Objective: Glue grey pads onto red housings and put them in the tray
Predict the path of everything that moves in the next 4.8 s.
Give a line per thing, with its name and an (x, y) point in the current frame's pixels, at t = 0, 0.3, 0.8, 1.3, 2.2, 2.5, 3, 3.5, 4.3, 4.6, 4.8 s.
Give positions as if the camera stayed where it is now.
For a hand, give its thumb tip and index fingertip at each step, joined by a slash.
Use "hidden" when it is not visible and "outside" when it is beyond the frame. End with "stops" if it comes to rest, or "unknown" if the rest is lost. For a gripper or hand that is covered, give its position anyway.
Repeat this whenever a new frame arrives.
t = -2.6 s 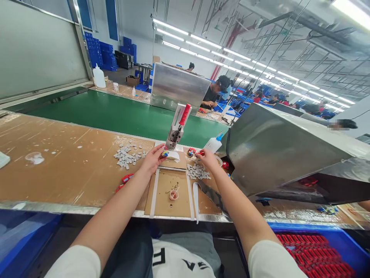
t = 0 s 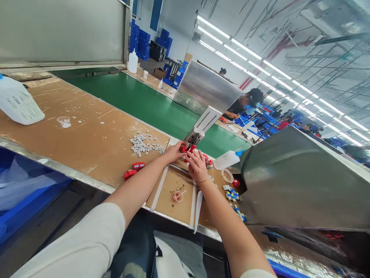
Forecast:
red toy housing: (138, 165) (138, 165) (149, 156) (183, 168) (181, 175) (182, 172) stops
small grey pad: hidden hidden hidden hidden hidden hidden (201, 170) (194, 171) (191, 170) (202, 172) (209, 172)
left hand: (186, 155)/(186, 146) (179, 157)/(179, 149) (150, 164)/(151, 159) (186, 177)/(187, 166) (181, 183)/(183, 175) (184, 179)/(183, 171) (186, 179)/(184, 171) stops
right hand: (190, 163)/(183, 158) (197, 172)/(188, 163) (181, 187)/(190, 194) (185, 190)/(193, 197) (193, 183)/(198, 193) (200, 172)/(199, 181) (201, 170)/(202, 172) (198, 170)/(194, 169) (193, 171)/(191, 169) (204, 172)/(199, 170) (209, 173)/(204, 171)

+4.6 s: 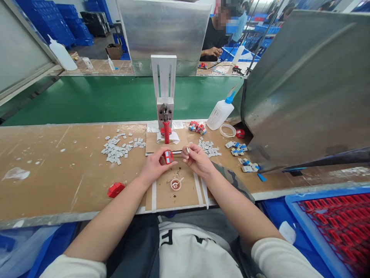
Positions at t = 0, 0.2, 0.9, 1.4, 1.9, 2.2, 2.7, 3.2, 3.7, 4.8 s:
small grey pad: (187, 151) (194, 148) (173, 155) (171, 156) hidden hidden hidden hidden hidden hidden
left hand: (176, 163)/(171, 153) (177, 164)/(171, 153) (174, 163)/(172, 154) (172, 162)/(172, 151) (170, 162)/(172, 154) (170, 161)/(172, 154) (169, 162)/(171, 154) (169, 163)/(172, 156) (167, 159)/(170, 152) (161, 153)/(164, 149)
right hand: (187, 151)/(184, 149) (194, 149)/(190, 147) (173, 157)/(173, 157) (172, 157)/(175, 158) (172, 161)/(172, 166) (171, 161)/(172, 165) (171, 162)/(172, 165) (171, 163)/(173, 168) (171, 158)/(173, 165) (188, 145)/(188, 154)

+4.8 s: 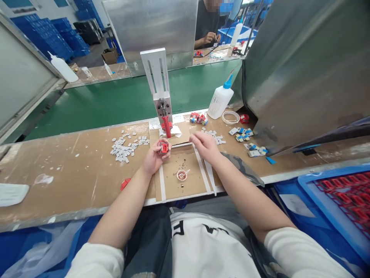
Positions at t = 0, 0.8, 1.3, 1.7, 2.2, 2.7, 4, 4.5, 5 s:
red toy housing: (164, 148) (171, 150) (173, 152) (172, 151) (170, 149) (170, 147) (176, 154) stops
thin glue applicator stick: (186, 172) (186, 172) (186, 172) (186, 172) (186, 172) (180, 172) (182, 149) (184, 151) (184, 148)
left hand: (163, 147)/(166, 143) (172, 154)/(173, 147) (174, 155)/(175, 148) (174, 153)/(175, 147) (171, 149)/(171, 145) (178, 153)/(174, 143) (184, 163)/(177, 151) stops
right hand: (189, 136)/(190, 145) (174, 153)/(176, 158) (174, 154)/(178, 161) (175, 154)/(177, 159) (177, 154)/(184, 161) (179, 171)/(188, 172) (183, 143)/(193, 150) (184, 148)/(193, 152) (183, 143)/(192, 149)

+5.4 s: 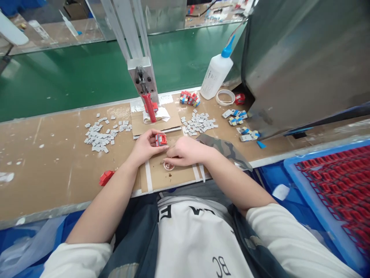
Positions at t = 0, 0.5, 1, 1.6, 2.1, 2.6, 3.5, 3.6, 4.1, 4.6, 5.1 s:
red toy housing with base: (152, 107) (152, 107) (152, 107) (152, 107) (152, 107) (152, 107) (152, 107) (152, 107) (152, 107) (153, 108) (162, 107)
red toy housing: (161, 140) (156, 136) (156, 135) (155, 138) (154, 142) (157, 142) (141, 133) (131, 130) (124, 122) stops
red press lever: (149, 108) (149, 108) (149, 108) (149, 108) (149, 108) (149, 108) (148, 112) (150, 110) (117, 10) stops
grey, blue and yellow toy base: (249, 137) (244, 130) (244, 135) (181, 141) (172, 137) (161, 144) (143, 140) (133, 137) (125, 128) (127, 128) hidden
left hand: (170, 149)/(162, 136) (162, 145)/(157, 131) (163, 139)/(160, 131) (164, 148)/(158, 131) (155, 149)/(163, 140) (164, 149)/(168, 140) (149, 140)/(138, 127) (141, 136)/(127, 122) (136, 127)/(125, 115) (124, 119)/(126, 115) (126, 122)/(128, 115)
right hand: (165, 161)/(178, 162) (237, 129)/(236, 130) (243, 139)/(242, 135) (178, 149)/(178, 135) (169, 142)/(162, 129) (164, 147)/(157, 143) (142, 101)/(156, 118) (139, 85)/(148, 116) (151, 85)/(158, 84) (148, 115)/(154, 103) (160, 114)/(157, 105)

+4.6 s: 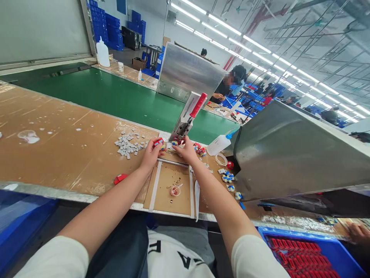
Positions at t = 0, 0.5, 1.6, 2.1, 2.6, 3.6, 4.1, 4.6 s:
red toy housing with base: (177, 143) (183, 146) (210, 170) (187, 179) (189, 182) stops
red toy housing: (158, 143) (162, 144) (171, 140) (174, 140) stops
red press lever: (198, 106) (198, 106) (198, 106) (198, 106) (198, 106) (186, 148) (181, 142) (177, 143)
left hand: (162, 142)/(161, 139) (166, 144)/(164, 140) (177, 144)/(170, 137) (178, 144)/(173, 137) (178, 144)/(174, 139) (179, 147)/(178, 141) (176, 147)/(178, 141) (167, 152)/(164, 148)
right hand: (172, 146)/(179, 140) (180, 149)/(181, 142) (210, 177)/(213, 179) (192, 182)/(187, 179) (211, 124)/(212, 112) (185, 156)/(179, 151) (183, 155)/(172, 150) (215, 173)/(209, 167)

